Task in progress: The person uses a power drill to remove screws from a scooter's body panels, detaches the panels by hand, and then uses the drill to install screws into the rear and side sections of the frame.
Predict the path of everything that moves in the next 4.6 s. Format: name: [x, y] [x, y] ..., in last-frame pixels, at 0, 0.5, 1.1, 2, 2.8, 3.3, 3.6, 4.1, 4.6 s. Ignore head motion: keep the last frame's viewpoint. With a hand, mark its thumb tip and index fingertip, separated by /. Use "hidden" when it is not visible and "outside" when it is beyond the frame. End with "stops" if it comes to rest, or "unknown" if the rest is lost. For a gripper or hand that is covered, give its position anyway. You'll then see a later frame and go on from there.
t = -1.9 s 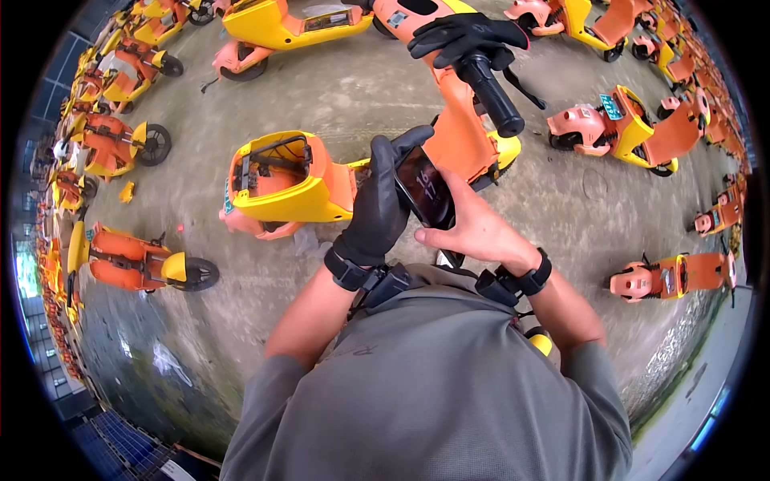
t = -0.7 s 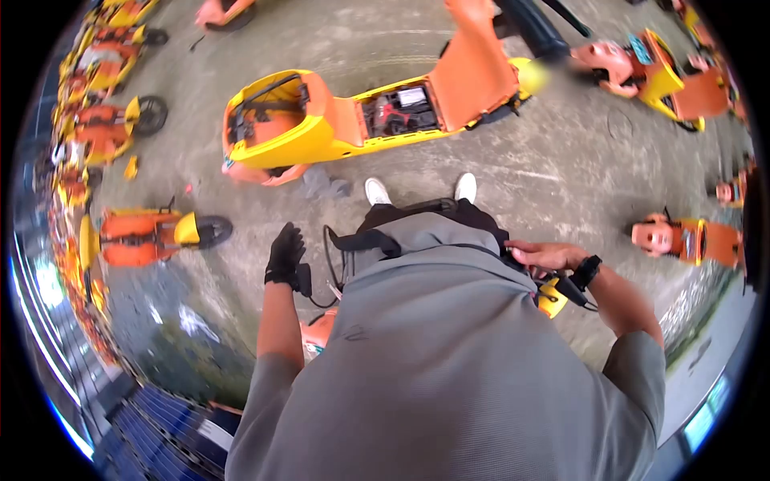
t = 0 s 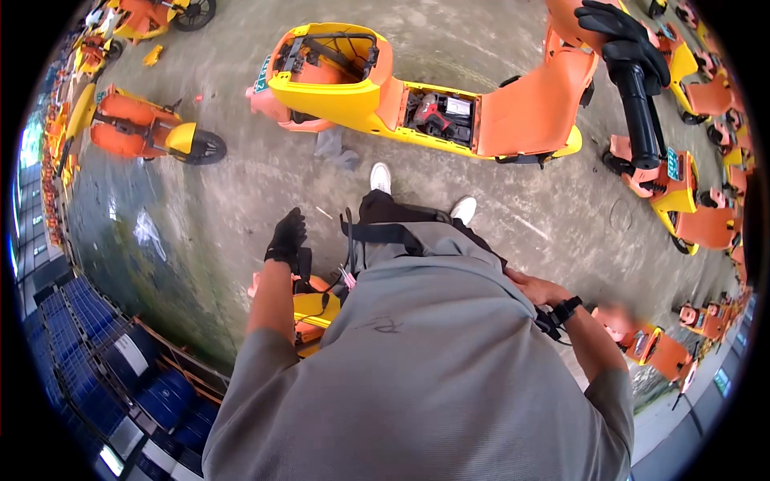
left hand: [300, 209]/[302, 215] [306, 214]/[310, 218] [304, 212]/[309, 219] [331, 169]/[339, 169] [400, 131]/[408, 131] [412, 122]/[417, 121] [408, 131]/[415, 130] [357, 159]/[361, 140] [335, 181]/[329, 160]
right hand: [502, 277]/[502, 265] [507, 268]/[505, 261] [544, 232]/[543, 227] [470, 208]/[473, 208] [417, 223]/[417, 225] [414, 220]/[408, 219] [411, 223]/[407, 223] [431, 211]/[430, 204] [437, 267]/[442, 262]

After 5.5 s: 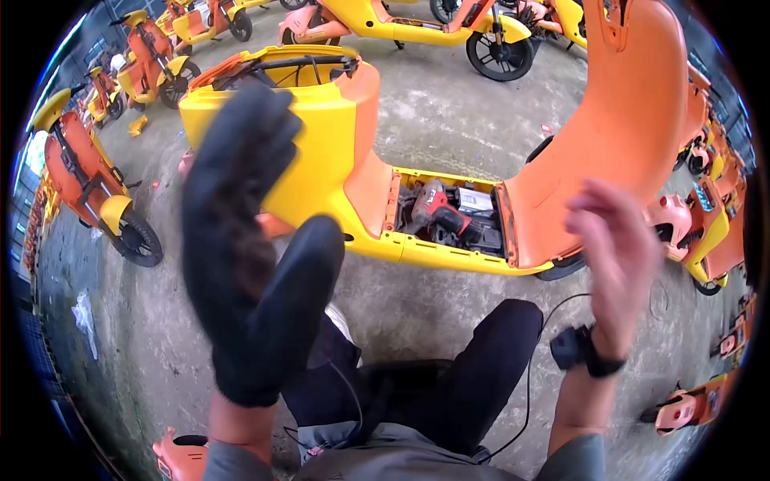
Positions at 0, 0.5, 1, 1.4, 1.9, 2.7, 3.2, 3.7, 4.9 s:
black work glove with red cuff: hidden hidden hidden hidden hidden [454, 185] [426, 201] [456, 221] [422, 216]
left hand: [281, 193]/[248, 98] [67, 212]/[80, 181] [288, 291]/[291, 290] [292, 283]/[296, 280] [282, 250]/[288, 251] [414, 199]/[427, 172] [395, 181]/[417, 174] [439, 193]/[432, 178] [426, 210]/[424, 203]
right hand: [581, 216]/[587, 179] [466, 226]/[469, 209] [444, 232]/[454, 204] [595, 81]/[606, 54] unknown

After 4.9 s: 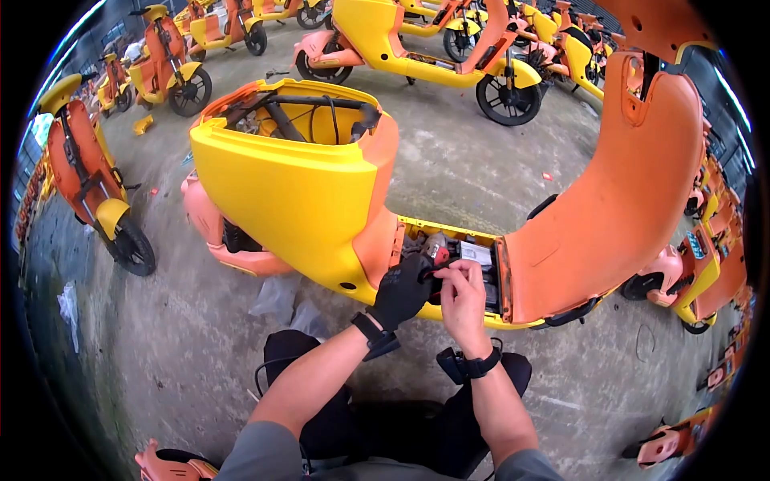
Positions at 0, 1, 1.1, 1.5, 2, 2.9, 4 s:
black work glove with red cuff: [427, 275] [454, 261] [457, 261] [444, 263] [454, 249] [458, 256] [452, 265]
left hand: [433, 273]/[432, 266] [439, 285]/[437, 270] [443, 288]/[440, 274] [454, 284]/[454, 279] [459, 279]/[458, 257] [448, 302]/[447, 284] [396, 223]/[398, 233]
right hand: [448, 278]/[442, 271] [471, 259]/[475, 269] [474, 259]/[477, 268] [442, 268]/[440, 256] [482, 240]/[446, 222] [484, 238]/[454, 224] [489, 254]/[458, 239]

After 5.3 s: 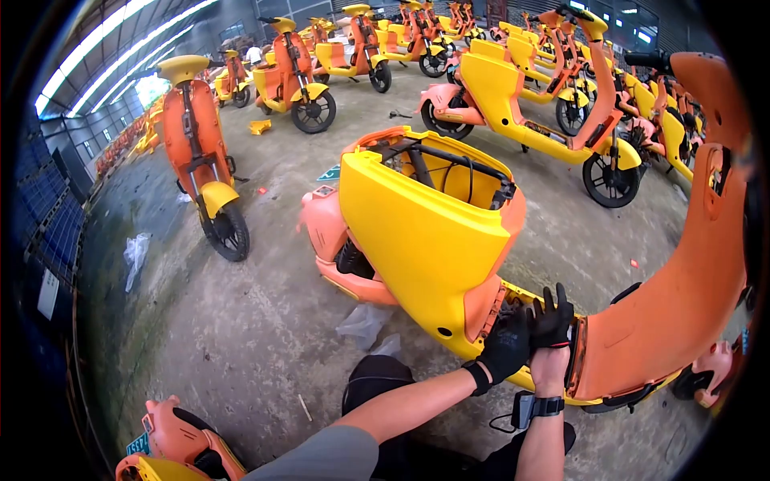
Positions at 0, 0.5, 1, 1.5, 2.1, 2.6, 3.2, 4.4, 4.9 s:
left hand: [529, 332]/[527, 308] [539, 330]/[538, 313] [552, 327]/[568, 305] [535, 355]/[540, 332] [547, 358]/[550, 338] [539, 357]/[551, 340] [537, 381]/[550, 376] [549, 381]/[556, 363] [543, 386]/[545, 382]
right hand: [569, 312]/[562, 285] [543, 311]/[554, 289] [546, 322]/[564, 297] [580, 316]/[587, 295] [532, 326]/[540, 305] [535, 330]/[549, 309] [536, 331]/[548, 310] [604, 322]/[584, 306] [594, 324]/[572, 312]

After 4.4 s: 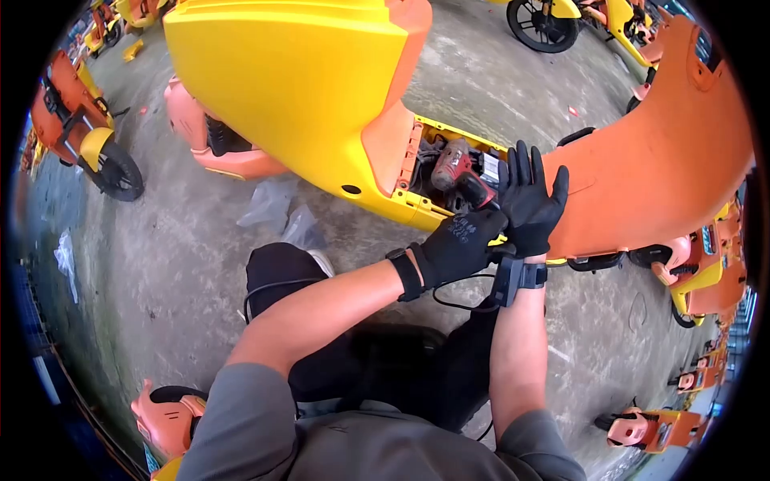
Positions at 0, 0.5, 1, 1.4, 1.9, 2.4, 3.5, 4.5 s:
red and grey power drill: [461, 173] [461, 173] [461, 173] [461, 173] [461, 173] [453, 169] [453, 169] [508, 154]
left hand: [504, 246]/[509, 220] [496, 252]/[499, 246] [483, 259]/[485, 255] [495, 237]/[492, 223] [480, 250]/[482, 240] [244, 216]/[243, 215] [283, 209]/[282, 200] [279, 214]/[280, 217]
right hand: [566, 168]/[533, 145] [552, 169]/[517, 151] [487, 174]/[500, 150] [470, 178]/[495, 155] [458, 172]/[483, 151] [459, 193]/[474, 172] [454, 195]/[467, 164] [490, 174]/[498, 164]

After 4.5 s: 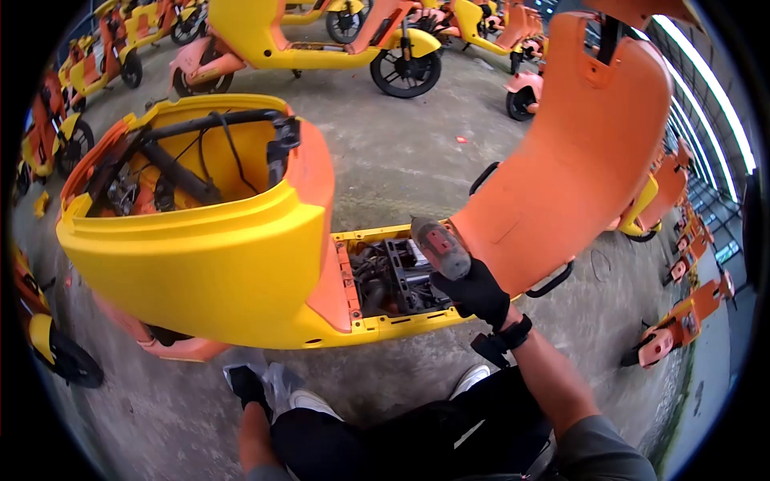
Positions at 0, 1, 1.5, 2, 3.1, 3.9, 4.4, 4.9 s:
red and grey power drill: [443, 253] [482, 272] [495, 276] [534, 271] [608, 350] [570, 375] [566, 383] [573, 376]
left hand: [244, 367]/[246, 368] [249, 367]/[248, 368] [246, 366]/[243, 365] [233, 387]/[233, 380] [591, 314]/[579, 307] [580, 324]/[582, 320] [586, 327]/[575, 330] [587, 320]/[577, 326]
right hand: [434, 279]/[434, 261] [475, 303]/[463, 281] [494, 308]/[475, 283] [542, 298]/[522, 276] [610, 369]/[598, 342] [574, 395]/[575, 368] [570, 401]/[578, 374] [580, 394]/[582, 368]

